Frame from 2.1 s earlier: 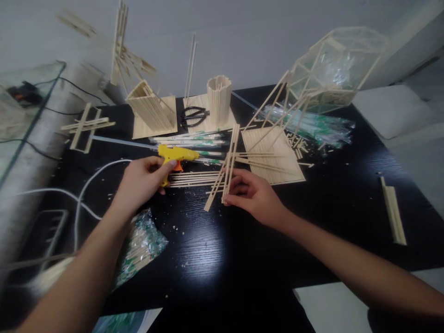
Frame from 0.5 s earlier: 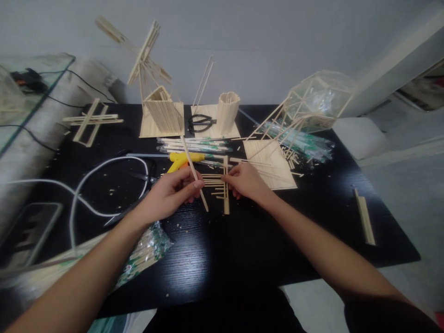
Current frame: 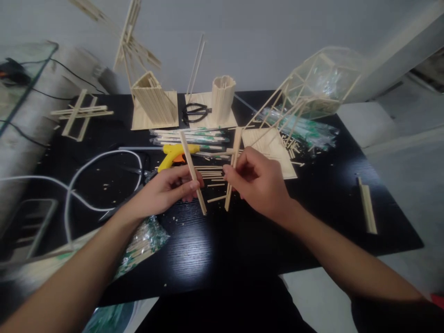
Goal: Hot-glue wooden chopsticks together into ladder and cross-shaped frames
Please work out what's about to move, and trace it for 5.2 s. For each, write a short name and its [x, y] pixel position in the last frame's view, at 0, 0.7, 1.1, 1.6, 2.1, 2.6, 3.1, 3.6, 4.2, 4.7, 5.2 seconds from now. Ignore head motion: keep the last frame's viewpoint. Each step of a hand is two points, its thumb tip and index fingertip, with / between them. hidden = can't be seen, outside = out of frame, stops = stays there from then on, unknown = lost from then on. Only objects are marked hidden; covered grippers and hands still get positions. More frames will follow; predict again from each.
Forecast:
glued chopstick side rail: [194, 173] [195, 173] [196, 175] [195, 174] [203, 174] [213, 180] [220, 175] [222, 177] [224, 174] [222, 176] [228, 176]
chopstick rail with short rungs: [232, 169] [225, 170] [223, 171] [218, 173] [223, 169] [233, 185] [242, 181] stops
left hand: [203, 183]/[202, 188] [205, 186]/[204, 189] [206, 188]/[207, 190] [205, 188]/[209, 186] [209, 195]/[207, 191] [207, 198]/[214, 192] [207, 198]/[211, 193] [208, 196]/[212, 191] [208, 195]/[213, 191] [207, 195]/[215, 191] [207, 197]/[209, 194]
right hand: [224, 167]/[242, 177] [216, 172]/[231, 184] [214, 175]/[228, 185] [212, 182]/[223, 189] [216, 187]/[221, 178] [214, 193]/[211, 193] stops

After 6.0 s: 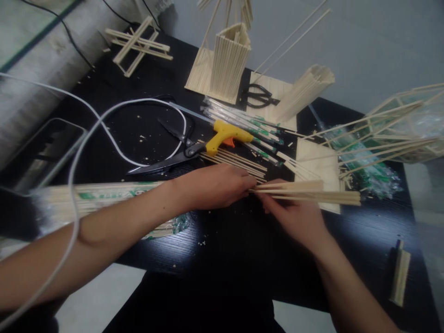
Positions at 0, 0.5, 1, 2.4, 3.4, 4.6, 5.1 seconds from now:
glued chopstick side rail: [288, 187] [283, 184] [281, 184] [330, 174] [355, 186] [267, 185] [258, 179]
chopstick rail with short rungs: [312, 197] [309, 195] [308, 193] [342, 186] [359, 198] [293, 196] [287, 190]
left hand: [246, 193]/[246, 195] [244, 188]/[251, 192] [242, 189]/[249, 194] [250, 168]/[246, 179] [275, 190]/[261, 199] [250, 195]/[251, 192] [248, 192]/[254, 189]
right hand: [258, 190]/[257, 193] [257, 190]/[253, 191] [257, 191]/[253, 193] [271, 187]/[270, 189] [274, 190]/[270, 190] [259, 191]/[254, 190] [257, 191]/[251, 190]

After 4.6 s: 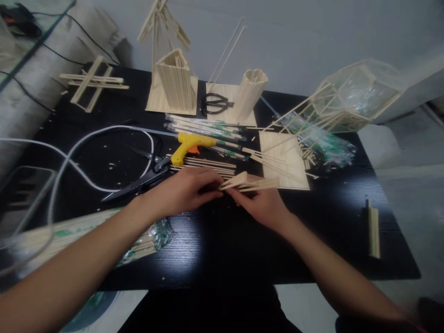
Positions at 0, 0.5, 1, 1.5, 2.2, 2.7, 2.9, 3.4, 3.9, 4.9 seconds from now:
glued chopstick side rail: [234, 181] [226, 178] [220, 174] [217, 174] [214, 175] [219, 168] [216, 158] [216, 157] [219, 164] [231, 182]
chopstick rail with short rungs: [257, 185] [251, 181] [246, 178] [243, 178] [242, 177] [242, 172] [237, 160] [237, 154] [242, 166] [249, 181]
left hand: [221, 194]/[221, 191] [219, 191]/[224, 188] [220, 192]/[226, 186] [220, 192]/[224, 186] [219, 193]/[221, 186] [222, 188]/[220, 180] [224, 178]/[218, 174] [221, 170]/[221, 172] [224, 175]/[219, 177] [212, 162]/[206, 172]
right hand: [228, 189]/[223, 189] [226, 189]/[221, 189] [225, 189]/[223, 190] [231, 194]/[232, 183] [230, 193]/[234, 189] [230, 193]/[232, 186] [231, 197]/[233, 180] [237, 212]/[234, 172] [238, 193]/[234, 178] [230, 192]/[234, 180]

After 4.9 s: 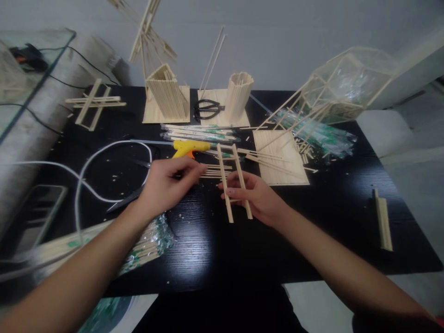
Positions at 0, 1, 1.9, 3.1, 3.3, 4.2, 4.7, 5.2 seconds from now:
yellow hot glue gun: [187, 148] [164, 144] [185, 158] [181, 158] [184, 160] [185, 160] [184, 151] [195, 159]
glued chopstick side rail: [225, 183] [242, 180] [245, 174] [242, 176] [238, 179] [238, 180] [240, 179] [237, 190]
chopstick rail with short rungs: [242, 181] [255, 179] [260, 174] [258, 175] [256, 177] [256, 177] [257, 177] [254, 186]
left hand: [204, 166]/[201, 176] [186, 164]/[186, 166] [192, 156]/[200, 176] [189, 160]/[198, 172] [194, 163]/[198, 177] [194, 163]/[194, 180] [200, 160]/[191, 170] [201, 164]/[183, 181]
right hand: [224, 193]/[228, 181] [242, 182]/[238, 180] [243, 172]/[239, 169] [240, 180]/[237, 176] [235, 183]/[232, 179] [235, 184]/[232, 179] [236, 185]/[234, 180] [234, 195]/[232, 186]

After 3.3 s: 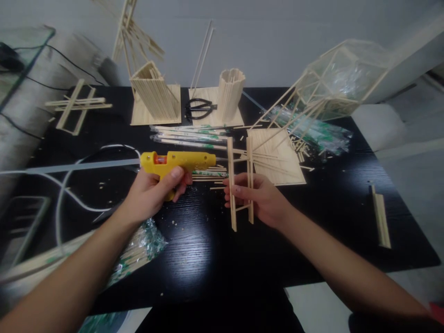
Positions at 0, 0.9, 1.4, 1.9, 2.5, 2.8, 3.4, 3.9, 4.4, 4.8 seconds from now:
yellow hot glue gun: [173, 165] [175, 164] [174, 154] [187, 162] [194, 163] stops
glued chopstick side rail: [232, 183] [232, 184] [233, 184] [231, 195] [221, 204] [214, 204] [215, 206] stops
chopstick rail with short rungs: [250, 180] [251, 181] [251, 181] [248, 190] [236, 200] [232, 203] [234, 208] [232, 209] [227, 209] [227, 209]
left hand: [182, 169]/[189, 182] [183, 168]/[186, 186] [191, 165]/[182, 175] [193, 168]/[174, 187] [187, 166]/[182, 168] [206, 191]/[203, 193] [224, 209]/[222, 201] [224, 212]/[221, 204] [224, 213]/[222, 204] [222, 201]/[221, 202]
right hand: [228, 188]/[226, 183] [228, 189]/[225, 183] [229, 190]/[227, 184] [227, 201]/[225, 191] [217, 215]/[219, 181] [215, 198]/[216, 176] [221, 192]/[229, 159] [227, 189]/[224, 165] stops

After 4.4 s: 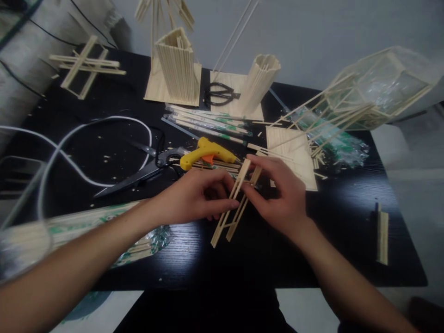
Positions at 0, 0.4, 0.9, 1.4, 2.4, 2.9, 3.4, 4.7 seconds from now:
glued chopstick side rail: [230, 203] [231, 202] [231, 202] [229, 202] [228, 203] [228, 204] [226, 209] [224, 217]
chopstick rail with short rungs: [243, 203] [244, 204] [243, 205] [240, 207] [238, 210] [236, 211] [235, 217] [233, 222]
left hand: [240, 208]/[236, 198] [240, 195]/[236, 195] [241, 185]/[237, 186] [241, 187]/[238, 183] [240, 185]/[237, 183] [241, 186]/[237, 185] [239, 183]/[241, 182] [239, 188]/[234, 185]

